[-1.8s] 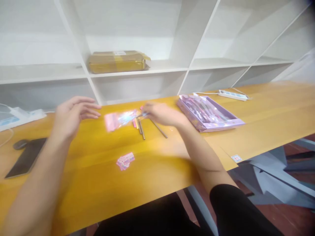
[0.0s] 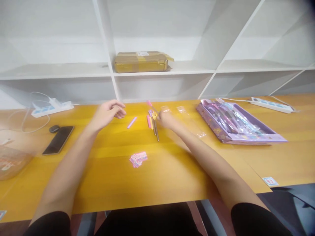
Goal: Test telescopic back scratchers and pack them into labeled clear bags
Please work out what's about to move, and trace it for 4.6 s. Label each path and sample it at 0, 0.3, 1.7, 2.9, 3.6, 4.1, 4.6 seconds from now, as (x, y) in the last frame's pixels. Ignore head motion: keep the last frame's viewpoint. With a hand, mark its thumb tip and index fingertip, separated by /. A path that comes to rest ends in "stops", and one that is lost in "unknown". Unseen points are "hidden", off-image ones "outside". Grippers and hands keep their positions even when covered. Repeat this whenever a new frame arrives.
telescopic back scratcher with pink claw: (157, 113) (140, 118) (194, 77) (191, 81) (183, 83) (169, 88) (161, 99)
pink handle sleeve: (149, 122) hidden (126, 100) (127, 100) (114, 96) (107, 96) (128, 104)
left hand: (120, 109)/(124, 108) (120, 110)/(124, 109) (116, 104)/(121, 105) (123, 100)/(127, 103) (109, 95)/(112, 101) (102, 96)/(109, 98) (121, 105)/(126, 109)
right hand: (155, 123)/(157, 120) (142, 123)/(146, 125) (198, 63)/(184, 80) (192, 70)/(179, 82) (209, 61)/(201, 71) (196, 69)/(194, 86) unknown

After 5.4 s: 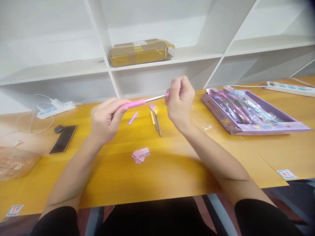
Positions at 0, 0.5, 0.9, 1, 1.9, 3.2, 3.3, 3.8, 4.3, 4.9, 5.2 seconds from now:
telescopic back scratcher with pink claw: (158, 98) (151, 92) (143, 93) (140, 98) (137, 107) (148, 80) (148, 80) (147, 79) (145, 80) (141, 80) (144, 96)
pink handle sleeve: (134, 104) (123, 100) (115, 101) (114, 105) hidden (72, 94) (71, 94) hidden hidden hidden hidden
left hand: (127, 106)/(133, 106) (116, 101)/(124, 102) (115, 103)/(113, 107) (119, 107)/(113, 110) (129, 110)/(125, 112) (80, 94)/(75, 97) (80, 94)/(73, 98) (76, 93)/(75, 97) (72, 94)/(71, 97) (65, 93)/(63, 94) (117, 105)/(114, 104)
right hand: (176, 80)/(162, 83) (167, 84)/(161, 75) (158, 92)/(155, 90) (155, 95)/(153, 95) (145, 106)/(144, 108) (216, 69)/(207, 72) (214, 70)/(206, 73) (212, 68)/(205, 68) (210, 70)/(202, 72) (213, 75)/(201, 75) (173, 92)/(162, 92)

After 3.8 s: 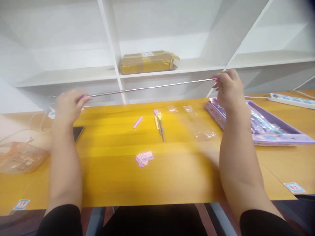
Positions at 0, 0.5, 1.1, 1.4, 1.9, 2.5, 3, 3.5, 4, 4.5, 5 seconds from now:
telescopic back scratcher with pink claw: (155, 87) (153, 87) (149, 87) (151, 102) (144, 111) (142, 114) (141, 114) (153, 91) (155, 89) (152, 90) (151, 91)
pink handle sleeve: hidden hidden hidden hidden hidden hidden (112, 114) (97, 107) (83, 101) (79, 100) (79, 100)
left hand: (90, 96)/(88, 99) (86, 96)/(85, 99) (82, 95)/(78, 96) (126, 109)/(122, 108) (136, 114)/(134, 115) (130, 117)/(130, 119) (127, 117)/(128, 120) (79, 103)/(74, 107) (85, 101)/(83, 105) (76, 100)/(78, 104) (75, 101)/(76, 105)
right hand: (216, 79)/(209, 79) (214, 81)/(207, 82) (217, 85)/(206, 85) (179, 99)/(168, 99) (156, 110)/(151, 112) (149, 115)/(150, 115) (150, 116)/(148, 117) (223, 78)/(213, 81) (221, 81)/(215, 81) (211, 84)/(208, 83) (211, 86)/(207, 86)

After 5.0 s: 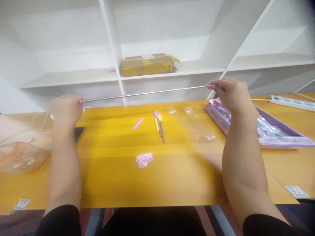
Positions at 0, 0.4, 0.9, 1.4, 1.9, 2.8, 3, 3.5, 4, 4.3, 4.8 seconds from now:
telescopic back scratcher with pink claw: (152, 92) (151, 93) (148, 93) (153, 92) (138, 111) (141, 113) (141, 112) (138, 110) (148, 91) (153, 92) (151, 94)
pink handle sleeve: (80, 102) (80, 103) (73, 104) (103, 103) hidden hidden hidden hidden (83, 101) (83, 102) (86, 102)
left hand: (77, 102)/(78, 106) (78, 103)/(77, 106) (70, 104)/(70, 110) (102, 103)/(102, 107) (115, 114)/(118, 120) (121, 112)/(123, 117) (123, 113)/(124, 117) (120, 112)/(121, 117) (83, 103)/(84, 108) (82, 104)/(80, 108) (84, 101)/(85, 108)
right hand: (211, 88)/(207, 88) (210, 89)/(207, 89) (210, 88)/(208, 89) (194, 84)/(187, 86) (152, 111)/(150, 112) (154, 114)/(149, 117) (154, 113)/(149, 117) (148, 109)/(147, 110) (207, 80)/(200, 84) (218, 83)/(212, 85) (209, 88)/(204, 89)

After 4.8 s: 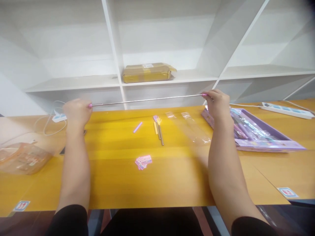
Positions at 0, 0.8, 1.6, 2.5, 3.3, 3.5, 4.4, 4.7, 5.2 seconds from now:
telescopic back scratcher with pink claw: (151, 99) (152, 100) (151, 100) (148, 101) (140, 117) (141, 118) (140, 117) (140, 117) (145, 108)
pink handle sleeve: (90, 106) (92, 107) (91, 108) (88, 108) (118, 120) (119, 120) (118, 120) (118, 120) hidden
left hand: (88, 105)/(88, 111) (91, 107)/(90, 111) (90, 108)/(89, 111) (87, 108)/(85, 111) (125, 121)/(126, 123) (126, 121)/(127, 123) (126, 120)/(127, 123) (126, 120)/(127, 122) (117, 113)/(118, 116)
right hand: (204, 95)/(199, 96) (203, 95)/(199, 98) (204, 95)/(200, 98) (199, 95)/(195, 98) (149, 114)/(146, 118) (149, 116)/(148, 120) (146, 118)/(147, 119) (147, 118)/(148, 119) (163, 105)/(160, 108)

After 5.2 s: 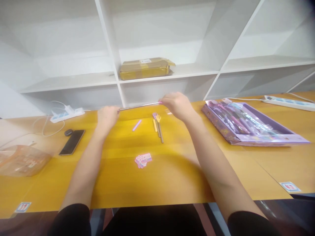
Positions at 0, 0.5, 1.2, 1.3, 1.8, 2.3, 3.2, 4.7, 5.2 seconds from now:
telescopic back scratcher with pink claw: (143, 106) (146, 99) (146, 98) (147, 98) (144, 98) (147, 97) (147, 97) (139, 115) (136, 112)
pink handle sleeve: hidden hidden (85, 107) (86, 107) (82, 107) (85, 107) (85, 106) (116, 119) hidden
left hand: (115, 112)/(116, 115) (83, 108)/(85, 114) (83, 106)/(84, 111) (83, 106)/(84, 111) (81, 107)/(82, 110) (84, 106)/(84, 110) (82, 108)/(82, 110) (126, 120)/(128, 122) (128, 121)/(126, 124)
right hand: (161, 102)/(159, 105) (199, 90)/(195, 92) (199, 90)/(194, 90) (199, 90)/(194, 91) (199, 90)/(194, 92) (202, 89)/(197, 90) (202, 90)/(198, 92) (146, 113)/(145, 118) (195, 109)/(198, 108)

